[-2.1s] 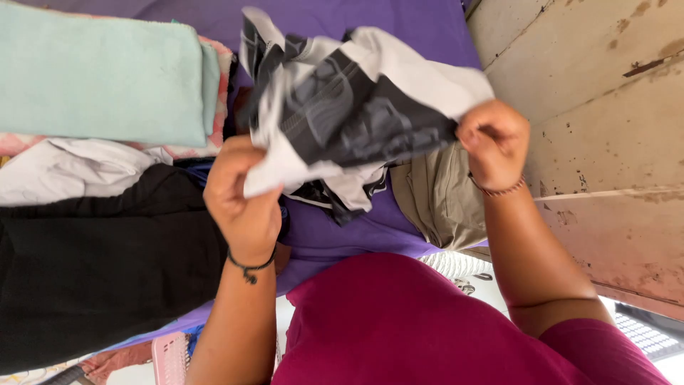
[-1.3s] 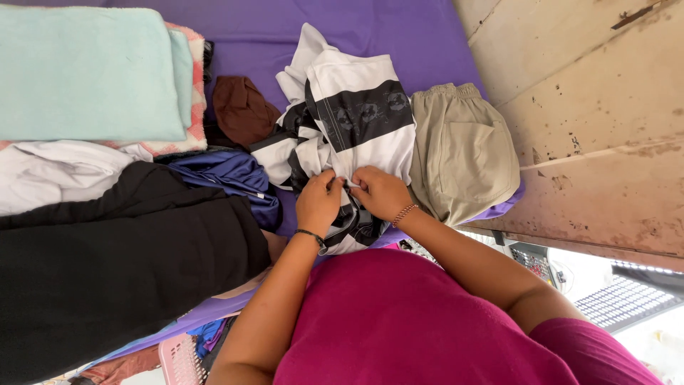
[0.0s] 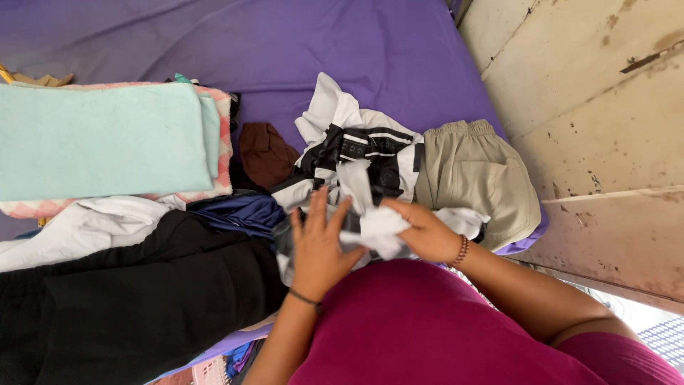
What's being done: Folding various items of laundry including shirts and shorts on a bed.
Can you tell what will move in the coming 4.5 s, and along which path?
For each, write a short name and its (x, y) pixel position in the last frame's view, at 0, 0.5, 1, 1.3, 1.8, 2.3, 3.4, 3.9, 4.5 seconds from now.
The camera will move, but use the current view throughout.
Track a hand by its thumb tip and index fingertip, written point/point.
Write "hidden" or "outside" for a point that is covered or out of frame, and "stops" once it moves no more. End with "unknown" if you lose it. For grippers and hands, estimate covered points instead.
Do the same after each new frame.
white and black polo shirt: (358, 176) (348, 180) (348, 190) (353, 194) (347, 200) (357, 203) (353, 199) (350, 202) (362, 196)
left hand: (365, 249)/(348, 200) (350, 233)/(345, 221) (322, 213)/(320, 192) (334, 216)/(332, 200) (332, 223)/(328, 209) (344, 220)/(336, 208) (347, 247)/(353, 223) (338, 232)/(310, 188) (310, 214)/(296, 188)
right hand: (386, 221)/(372, 215) (376, 217)/(368, 205) (382, 215)/(375, 195) (376, 190)/(367, 179) (369, 201)/(356, 186) (383, 160)/(376, 148) (348, 228)/(336, 224) (434, 151)/(429, 141) (525, 94)/(536, 74)

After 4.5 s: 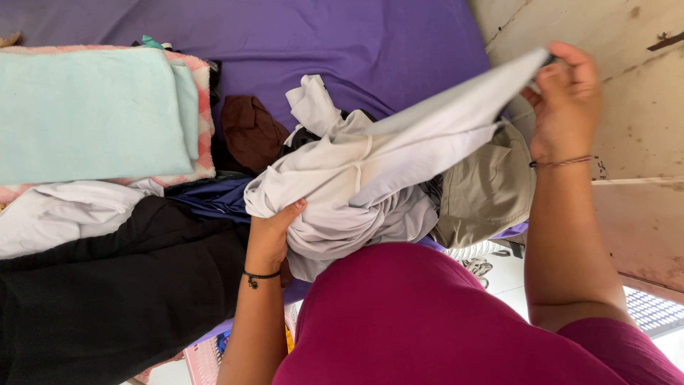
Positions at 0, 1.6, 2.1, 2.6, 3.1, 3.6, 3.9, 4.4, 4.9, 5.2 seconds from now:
white and black polo shirt: (358, 182) (360, 155) (350, 159) (349, 158) (371, 142) (371, 160) (342, 180) (369, 180) (370, 172) (368, 179)
left hand: (302, 201)/(286, 171) (245, 145)/(216, 126) (331, 213)/(332, 197) (245, 235)/(239, 254) (344, 190)/(322, 162) (268, 189)/(271, 185) (207, 208)/(214, 195) (285, 203)/(271, 188) (336, 200)/(331, 193) (313, 197)/(322, 199)
right hand: (539, 73)/(554, 50) (466, 35)/(461, 17) (363, 165)/(353, 133) (507, 20)/(508, 14) (367, 189)/(363, 181) (369, 197)/(366, 181) (400, 165)/(395, 155) (467, 169)/(459, 169) (396, 249)/(397, 256) (372, 217)/(377, 171)

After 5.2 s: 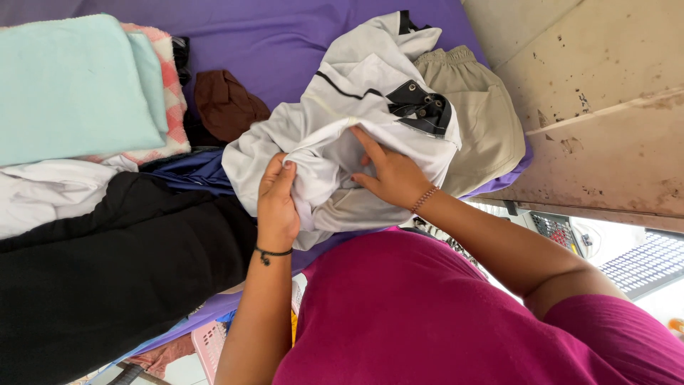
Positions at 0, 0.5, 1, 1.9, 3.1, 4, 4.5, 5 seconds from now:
white and black polo shirt: (347, 139) (347, 143) (349, 143) (351, 141) (338, 155) (438, 174) (416, 75) (384, 135)
left hand: (292, 162)/(301, 163) (228, 168)/(243, 167) (301, 169)/(307, 169) (264, 175)/(270, 169) (189, 257)/(178, 245) (367, 221)/(339, 152) (196, 118)/(146, 82) (376, 168)/(384, 150)
right hand: (356, 179)/(356, 130) (331, 176)/(324, 169) (349, 128)/(350, 128) (368, 195)/(374, 188) (420, 147)/(436, 149) (625, 118)/(610, 139) unknown

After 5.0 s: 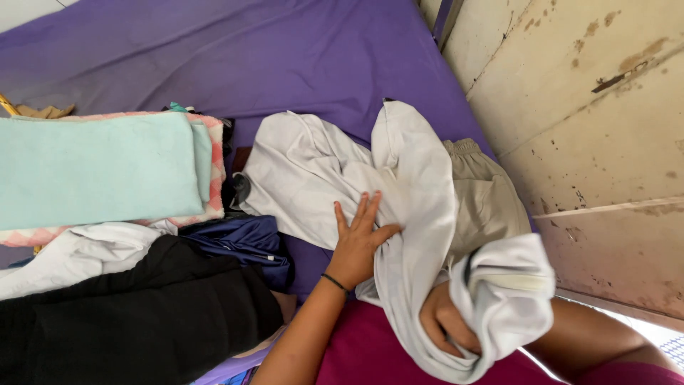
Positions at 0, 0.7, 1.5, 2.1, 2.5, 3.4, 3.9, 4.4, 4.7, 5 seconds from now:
white and black polo shirt: (395, 209) (318, 197) (314, 92) stops
black pants: (139, 321) (139, 321) (139, 321) (139, 321) (140, 331) (357, 205) (385, 202) (408, 194) (395, 202) (346, 198)
left hand: (386, 244)/(394, 228) (365, 241)/(346, 215) (326, 240)/(325, 226) outside outside (330, 251)/(316, 235) (339, 247)/(335, 241) (353, 238)/(329, 196) (312, 195)/(307, 176) (280, 193)/(267, 189)
right hand: (602, 148)/(595, 98) (349, 222)/(358, 145) (321, 130)/(315, 105) (233, 312)/(217, 261) (230, 261)/(217, 261) (392, 214)/(385, 203) (442, 198)/(424, 176) (373, 262)/(354, 239) (401, 266)/(375, 238) (431, 180)/(405, 152)

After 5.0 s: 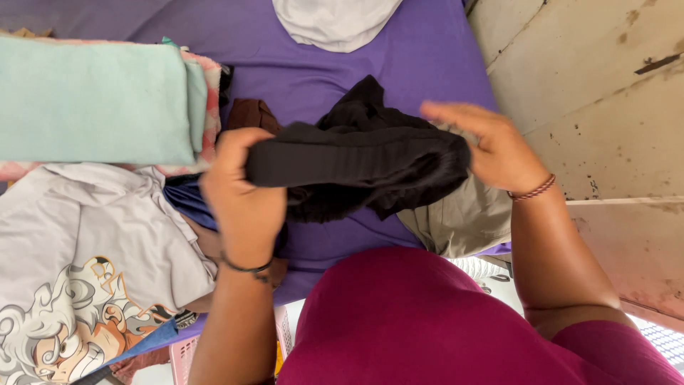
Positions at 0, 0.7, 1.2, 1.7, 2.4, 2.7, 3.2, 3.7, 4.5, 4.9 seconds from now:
black pants: (358, 158) (381, 176) (369, 184) (354, 177) (351, 175) (350, 186) (340, 180) (341, 163) (319, 192) (317, 182)
left hand: (289, 143)/(275, 136) (352, 225)/(353, 220) (346, 225)/(345, 214) (325, 201)/(327, 188) (317, 192)/(319, 178) (331, 216)/(325, 192) (285, 178)/(308, 169) (314, 204)/(309, 185) (282, 212)/(294, 180) (255, 191)/(261, 165)
right hand: (453, 147)/(430, 113) (396, 234)/(379, 205) (377, 229)/(369, 201) (374, 191)/(363, 162) (346, 215)/(325, 148) (358, 178)/(343, 150) (343, 201)/(334, 198) (354, 191)/(345, 160) (341, 240)/(340, 225) (437, 146)/(438, 75)

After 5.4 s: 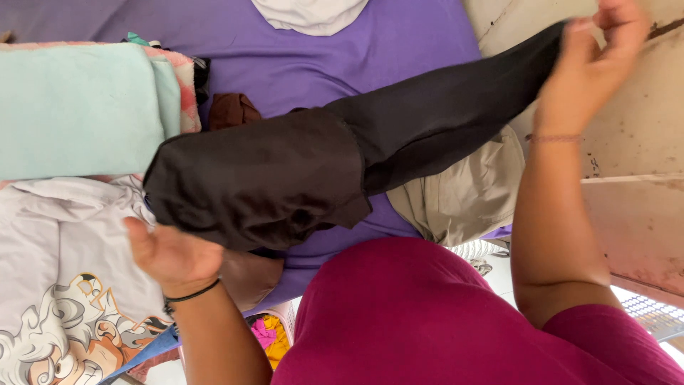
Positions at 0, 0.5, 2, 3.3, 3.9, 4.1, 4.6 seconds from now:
black pants: (326, 160) (330, 148) (317, 205) (327, 206) (314, 188) (320, 190) (319, 183)
left hand: (136, 219)/(176, 166) (290, 205)/(249, 146) (280, 273)/(269, 231) (294, 219)/(296, 212) (275, 200)/(272, 200) (303, 227)/(295, 209) (270, 203)/(280, 192)
right hand: (574, 25)/(592, 6) (396, 151)/(388, 123) (347, 194)/(338, 183) (333, 212)/(324, 174) (301, 241)/(303, 190) (326, 200)/(315, 172) (295, 214)/(289, 209)

